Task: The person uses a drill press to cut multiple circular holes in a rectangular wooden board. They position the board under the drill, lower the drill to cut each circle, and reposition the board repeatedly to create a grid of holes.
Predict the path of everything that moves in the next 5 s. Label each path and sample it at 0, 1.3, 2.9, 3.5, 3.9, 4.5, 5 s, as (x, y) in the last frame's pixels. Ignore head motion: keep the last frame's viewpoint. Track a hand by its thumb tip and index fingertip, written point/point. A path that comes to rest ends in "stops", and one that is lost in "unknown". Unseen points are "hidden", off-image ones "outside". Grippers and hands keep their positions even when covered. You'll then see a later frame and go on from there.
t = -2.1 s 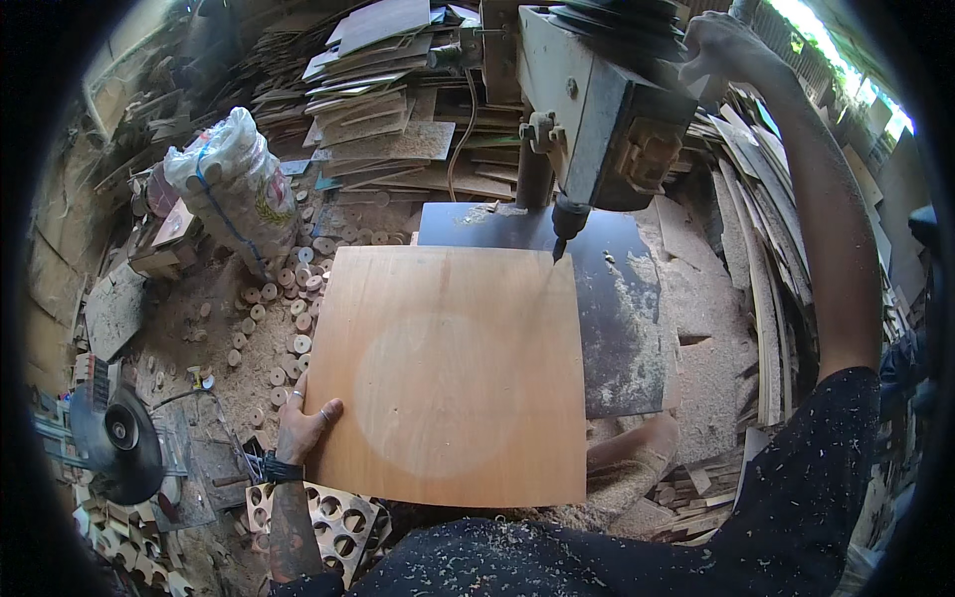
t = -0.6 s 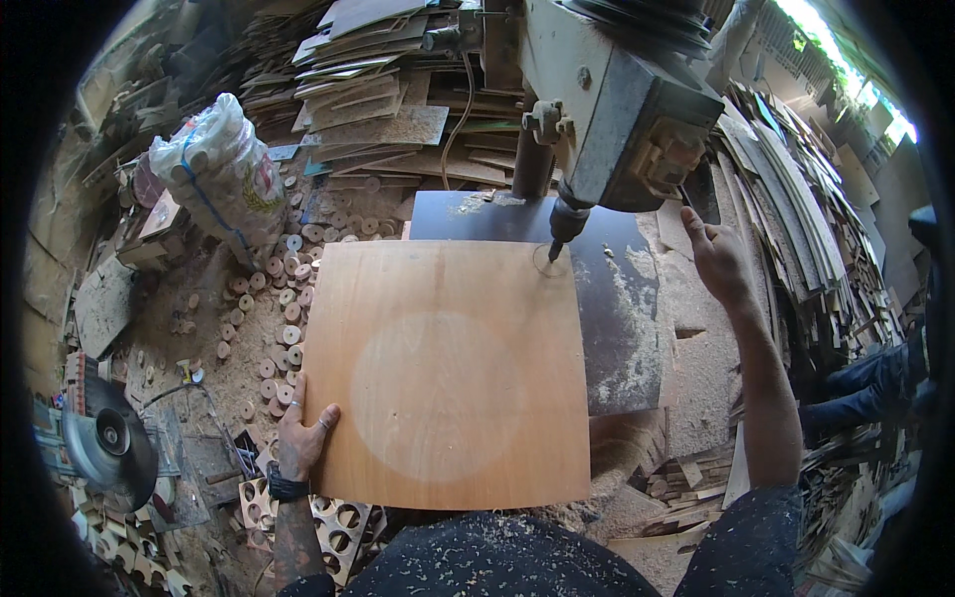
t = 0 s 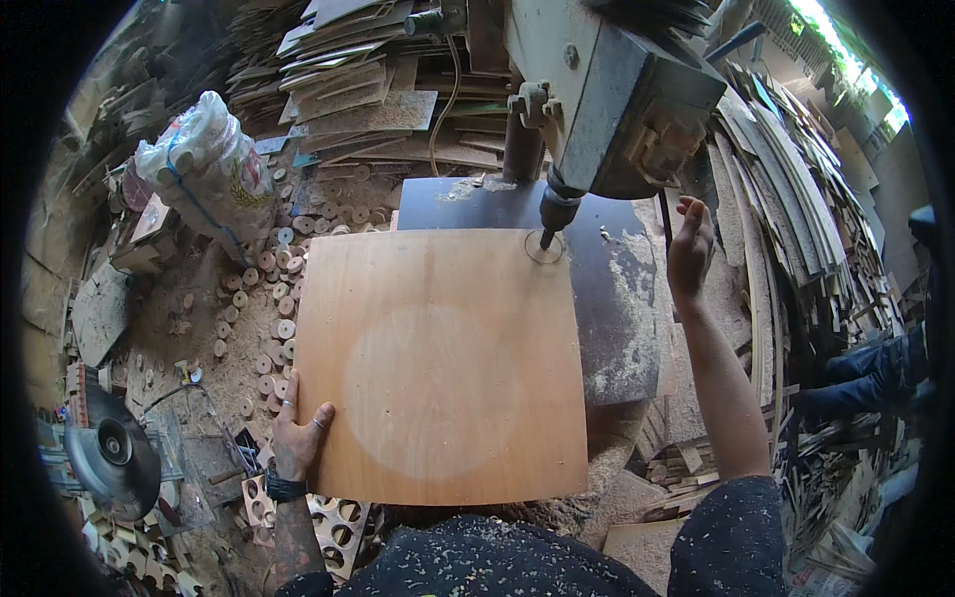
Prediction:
rectangular plywood board: (442, 364) (443, 365) (472, 362) stops
drill press feed handle: (666, 216) (644, 199) (711, 150) (681, 196) (668, 216) (649, 212) (636, 211)
left hand: (329, 408)/(296, 373) (349, 428)/(293, 373) (384, 425)/(326, 363) stops
right hand: (698, 202)/(681, 200) (645, 198)/(629, 224) (728, 141)/(741, 146) (690, 191)/(695, 222) (701, 201)/(675, 224) (680, 200)/(689, 189) (658, 187)/(667, 176)

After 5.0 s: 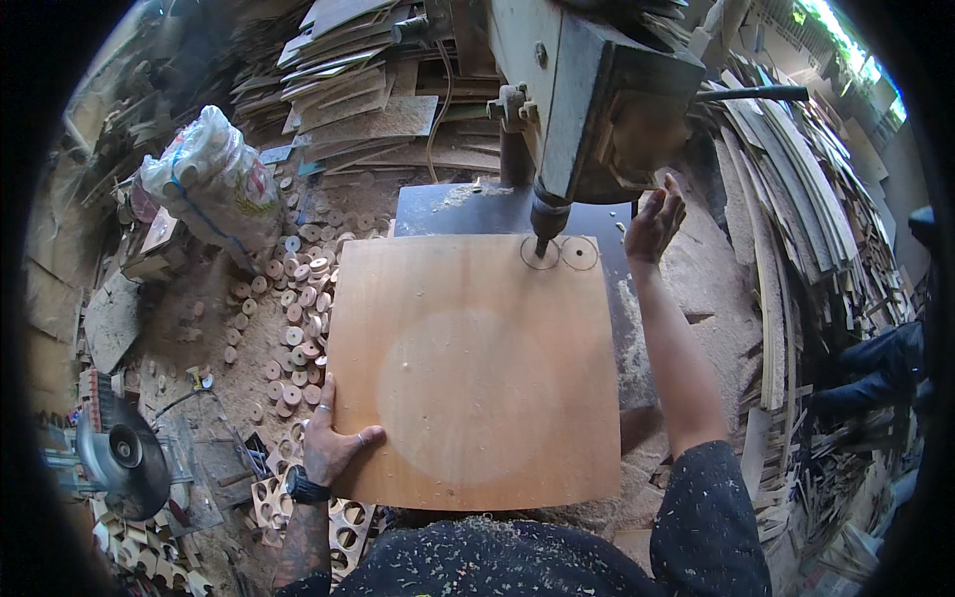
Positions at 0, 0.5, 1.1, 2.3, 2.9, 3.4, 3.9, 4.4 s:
rectangular plywood board: (472, 370) (476, 371) (503, 364) (512, 367) (508, 367) (509, 366) (509, 367) (517, 369)
drill press feed handle: (636, 212) (685, 185) outside (693, 195) (657, 213) (639, 210) (642, 200) (679, 13)
left hand: (381, 434)/(327, 376) (384, 430)/(328, 372) (416, 427)/(360, 365) (421, 426)/(367, 366) (421, 428)/(364, 367) (417, 429)/(363, 369) (421, 427)/(365, 369) (428, 430)/(374, 369)
right hand: (657, 187)/(667, 174) (702, 190)/(705, 217) outside (696, 173)/(712, 210) (687, 204)/(691, 189) (659, 197)/(672, 178) (656, 200)/(636, 227) outside

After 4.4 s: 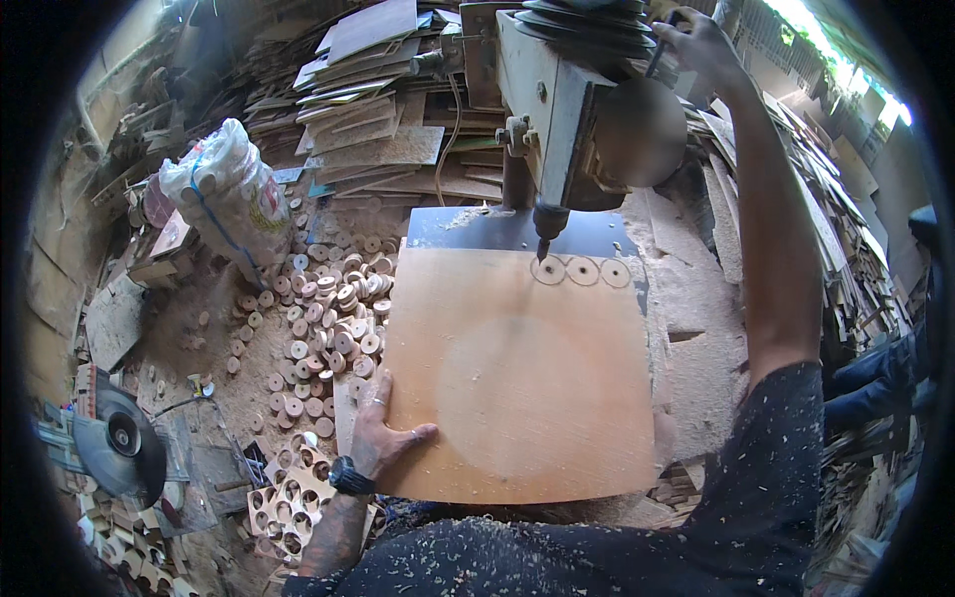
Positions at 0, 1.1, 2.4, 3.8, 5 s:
rectangular plywood board: (518, 375) (548, 375) (547, 374) (547, 376) (573, 374)
drill press feed handle: (660, 49) (669, 54) (646, 227) (670, 48) (663, 198)
left hand: (433, 430)/(383, 373) (477, 440)/(423, 385) (453, 447)/(417, 405) (467, 449)/(426, 402) (493, 443)/(451, 393)
right hand: (664, 24)/(666, 20) (677, 36)/(679, 34) (666, 213)/(658, 232) (680, 19)/(676, 14) (677, 209)/(696, 231)

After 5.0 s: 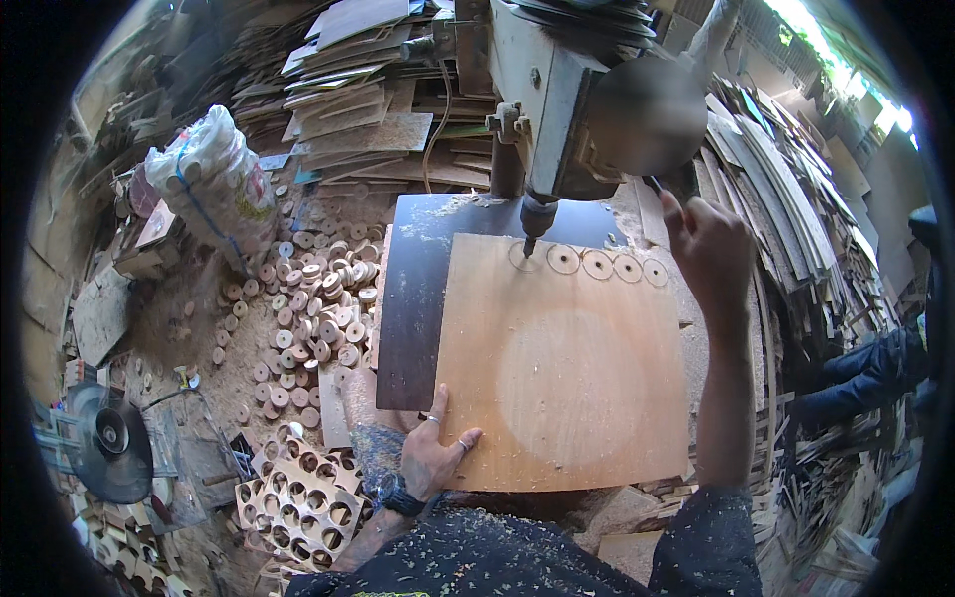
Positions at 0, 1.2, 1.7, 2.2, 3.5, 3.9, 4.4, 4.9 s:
rectangular plywood board: (561, 364) (552, 362) (557, 364) (566, 365) (597, 368) stops
drill press feed handle: (657, 188) (620, 215) (617, 205) (671, 47) (655, 190) (636, 212) (622, 212) (611, 204)
left hand: (479, 434)/(437, 383) (478, 438)/(438, 386) (477, 431)/(437, 385) (486, 436)/(446, 385) (517, 441)/(479, 390) stops
right hand: (670, 200)/(690, 223) (637, 203)/(642, 192) (628, 201)/(617, 219) (688, 15)/(688, 11) (664, 182)/(676, 211) (658, 204)/(654, 204) (636, 206)/(647, 190) (619, 199)/(631, 182)

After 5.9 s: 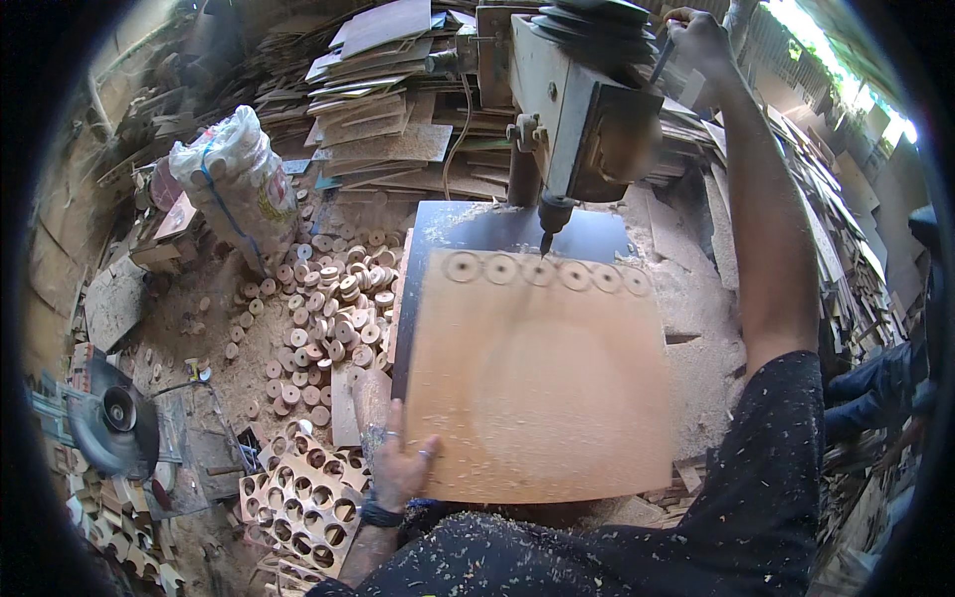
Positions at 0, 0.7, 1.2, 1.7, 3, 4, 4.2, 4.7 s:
rectangular plywood board: (539, 376) (443, 326) (437, 327) (439, 330) (444, 326) (479, 324) stops
drill press feed handle: (662, 57) (683, 55) (718, 95) (677, 215) (629, 220) (674, 57) (676, 57) (729, 124)
left hand: (434, 437)/(399, 399) (332, 375)/(310, 342) (333, 380)/(310, 342) (335, 371)/(304, 344) (350, 386)/(306, 340) (388, 385)/(335, 337) stops
right hand: (672, 22)/(671, 18) (684, 27)/(680, 21) (729, 75)/(738, 65) (686, 205)/(704, 234) (646, 209)/(635, 215) (687, 27)/(678, 23) (690, 28)/(682, 26) (734, 123)/(745, 126)

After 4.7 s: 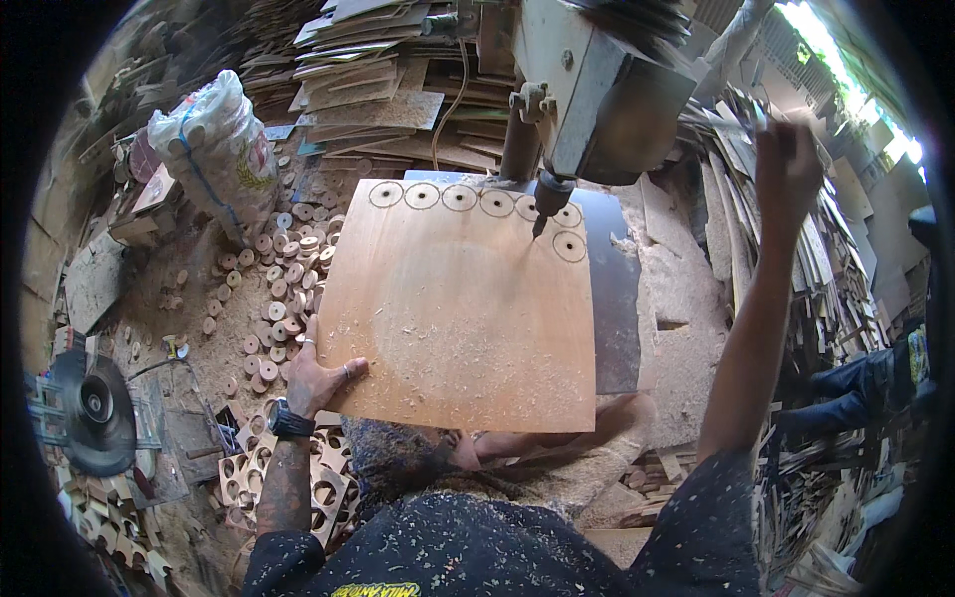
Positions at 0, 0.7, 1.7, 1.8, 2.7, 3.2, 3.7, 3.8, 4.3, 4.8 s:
rectangular plywood board: (463, 303) (461, 304) (460, 303) (461, 304) (482, 302) (497, 301) stops
drill press feed handle: (751, 116) (654, 203) (628, 197) (636, 199) (691, 29) (687, 35) (689, 40) (705, 51) (673, 181) (647, 206)
left hand: (363, 365)/(311, 314) (363, 367)/(310, 315) (365, 365)/(312, 318) (365, 365)/(312, 319) (394, 373)/(339, 320) (404, 363)/(353, 311) stops
right hand: (757, 117)/(766, 121) (674, 195)/(670, 197) (636, 189)/(628, 193) (642, 195)/(632, 211) (699, 5)/(685, 1) (703, 7)/(691, 2) (712, 11)/(704, 5) (728, 26)/(725, 17) (692, 187)/(702, 219) (668, 198)/(662, 202)

